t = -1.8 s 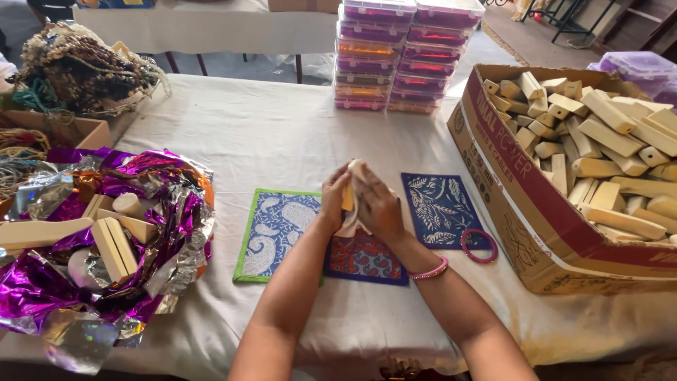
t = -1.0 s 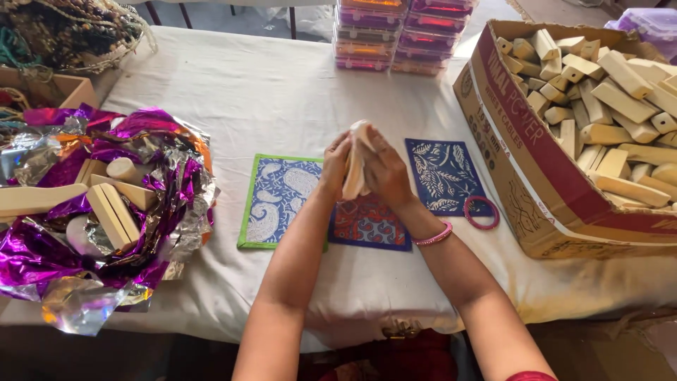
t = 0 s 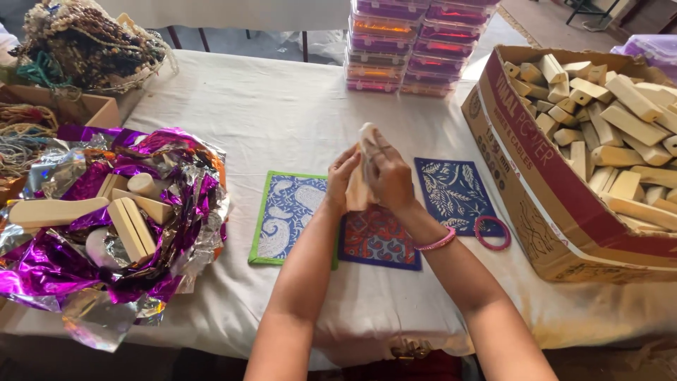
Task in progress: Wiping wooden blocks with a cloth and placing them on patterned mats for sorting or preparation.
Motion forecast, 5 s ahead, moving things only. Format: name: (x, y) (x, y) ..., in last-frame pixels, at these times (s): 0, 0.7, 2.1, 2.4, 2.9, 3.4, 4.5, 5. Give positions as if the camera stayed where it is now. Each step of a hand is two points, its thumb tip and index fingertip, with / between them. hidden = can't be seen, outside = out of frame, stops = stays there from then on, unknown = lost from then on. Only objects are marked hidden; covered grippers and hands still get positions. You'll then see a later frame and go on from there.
white wiping cloth: (363, 173) (346, 207) (360, 191) (365, 188) (365, 197) (365, 194) (361, 190) (354, 197)
pale wooden block: (358, 161) (341, 155) (349, 162) (354, 173) (356, 178) (358, 177) (356, 172) (347, 169)
left hand: (349, 150)/(362, 140) (335, 152)/(339, 135) (339, 151)/(349, 153) (343, 156)/(351, 147) (350, 162)/(362, 148) (350, 158)/(362, 151) (349, 161)/(357, 151) (341, 156)/(349, 143)
right hand: (365, 164)/(362, 143) (351, 189)/(342, 171) (366, 175)/(362, 154) (365, 176)/(358, 159) (372, 177)/(365, 157) (372, 176)/(367, 157) (368, 174)/(364, 155) (358, 179)/(351, 161)

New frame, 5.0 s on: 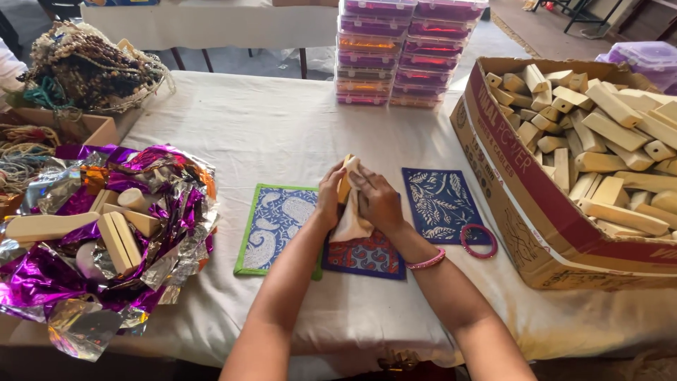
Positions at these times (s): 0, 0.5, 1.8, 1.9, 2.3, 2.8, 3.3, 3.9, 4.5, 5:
white wiping cloth: (352, 210) (362, 200) (400, 173) (401, 173) (343, 188) (335, 195) (375, 158) (376, 174) (354, 184) (356, 184)
pale wooden block: (345, 182) (329, 169) (316, 175) stops
pale wooden block: hidden (380, 188) (364, 181) (366, 182) (346, 161) (350, 164) (363, 189) (365, 181) (353, 168) (353, 168)
left hand: (340, 169)/(348, 157) (332, 172)/(330, 169) (378, 199)/(371, 180) (369, 194)/(369, 180) (338, 158)/(346, 147) (317, 155)/(352, 149) (361, 167)/(369, 159) (365, 171)/(363, 154) (330, 160)/(355, 156) (329, 162)/(355, 157)
right hand: (356, 192)/(349, 174) (332, 254)/(328, 223) (411, 163)/(418, 150) (415, 158)/(424, 150) (349, 188)/(350, 159) (340, 195)/(337, 171) (375, 171)/(377, 151) (377, 173)/(380, 161) (354, 196)/(344, 184) (361, 195)/(351, 182)

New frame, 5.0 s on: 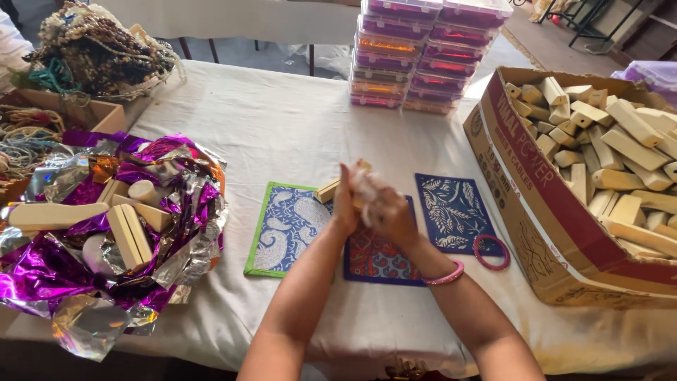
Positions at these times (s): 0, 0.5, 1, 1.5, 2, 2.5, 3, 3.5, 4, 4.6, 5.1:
white wiping cloth: (366, 188) (384, 183) (391, 180) (378, 174) (345, 190) (385, 181) (376, 170) (347, 207) (381, 190) (366, 179) (344, 174)
pale wooden block: (329, 190) (329, 190) (329, 190) (329, 190) (329, 190) (346, 175) (334, 173) (321, 170) (355, 187) (353, 174) (351, 161)
pale wooden block: (362, 171) (365, 189) (374, 200) (365, 200) (368, 198) (371, 197) (370, 198) (369, 197) (368, 195) hidden hidden
left hand: (339, 165)/(364, 160) (365, 176)/(369, 160) (372, 180)/(383, 174) (362, 175)/(374, 172) (334, 167)/(344, 154) (345, 184)/(336, 166) (371, 174)/(382, 165) (317, 163)/(318, 154) (354, 171)/(359, 175) (357, 171)/(373, 166) (341, 164)/(350, 154)
right hand: (371, 201)/(361, 187) (382, 187)/(386, 169) (387, 184)/(394, 162) (378, 185)/(376, 174) (353, 207)/(351, 192) (382, 179)/(386, 172) (376, 184)/(372, 165) (342, 207)/(350, 185) (373, 189)/(377, 177) (362, 193)/(360, 171) (352, 201)/(347, 177)

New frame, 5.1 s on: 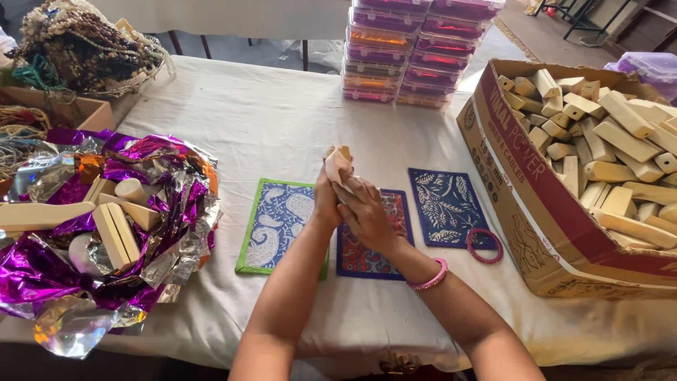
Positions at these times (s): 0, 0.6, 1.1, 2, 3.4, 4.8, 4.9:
white wiping cloth: (338, 173) (380, 171) (350, 179) (369, 201) (362, 181) stops
pale wooden block: (344, 161) (371, 196) (343, 167) hidden hidden (349, 171) (352, 178)
pale wooden block: hidden (374, 198) (349, 166) hidden hidden (352, 169) (355, 175)
left hand: (336, 163)/(344, 152) (378, 207)/(370, 184) (342, 166)/(339, 153) (364, 177)/(372, 173) (363, 184)/(377, 167) (353, 169)/(349, 158) (353, 170)/(364, 163)
right hand: (347, 200)/(342, 176) (376, 178)/(378, 167) (355, 192)/(357, 176) (372, 181)/(371, 162) (355, 194)/(364, 161) (361, 200)/(362, 179) (352, 207)/(352, 183)

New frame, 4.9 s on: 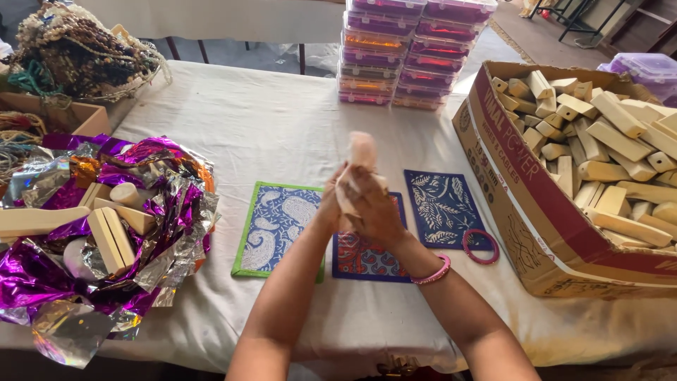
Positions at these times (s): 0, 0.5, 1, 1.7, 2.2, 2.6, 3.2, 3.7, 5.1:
white wiping cloth: (354, 178) (369, 174) (373, 183) (388, 180) (341, 193) (370, 186) (380, 184) (339, 229) (369, 198)
pale wooden block: (347, 175) (359, 206) (364, 197) (374, 196) (365, 200) (358, 203) (370, 203) (335, 174) hidden
pale wooden block: (351, 175) (364, 206) (367, 198) hidden hidden hidden hidden hidden hidden
left hand: (349, 170)/(360, 163) (357, 179)/(370, 175) (363, 181)/(371, 174) (373, 188)/(383, 181) (348, 178)/(357, 174) (354, 181)/(360, 170) (367, 185)/(373, 172) (321, 164)/(341, 159) (385, 228)/(379, 207)
right hand: (348, 206)/(348, 182) (369, 186)/(373, 171) (381, 170)/(372, 168) (386, 172)/(408, 146) (335, 212)/(337, 178) (377, 179)/(371, 175) (384, 178)/(401, 157) (341, 213)/(341, 213) (374, 186)/(375, 184)

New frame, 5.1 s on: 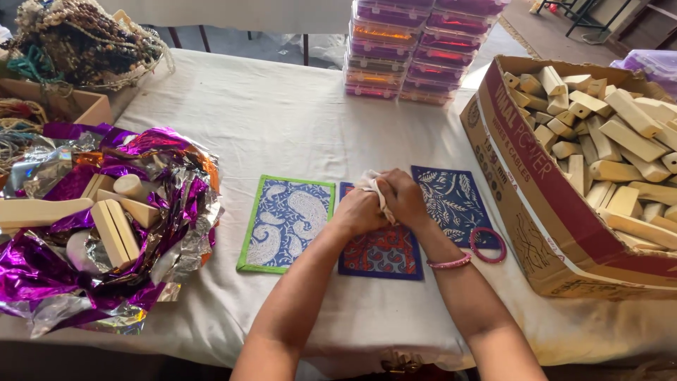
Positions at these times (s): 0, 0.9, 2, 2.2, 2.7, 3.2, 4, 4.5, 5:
white wiping cloth: (374, 192) (363, 170) (377, 162) (373, 166) (378, 166) (355, 167) (393, 200) (375, 191) (383, 191)
pale wooden block: hidden (353, 200) (361, 198) (364, 199) (365, 198) (371, 199) (381, 203) (366, 176) (374, 192)
left hand: (390, 222)/(384, 202) (358, 174)/(369, 167) (364, 173)/(375, 170) (366, 177)/(376, 172) (363, 176)/(373, 170) (345, 169)/(360, 162) (391, 210)/(388, 189) (357, 170)/(360, 153) (371, 176)/(377, 162)
right hand: (380, 180)/(381, 177) (369, 192)/(360, 171) (371, 177)/(382, 154) (381, 177)/(378, 167) (377, 175)/(374, 165) (349, 193)/(358, 168) (388, 175)/(378, 176) (387, 171)/(382, 158) (386, 173)/(382, 157)

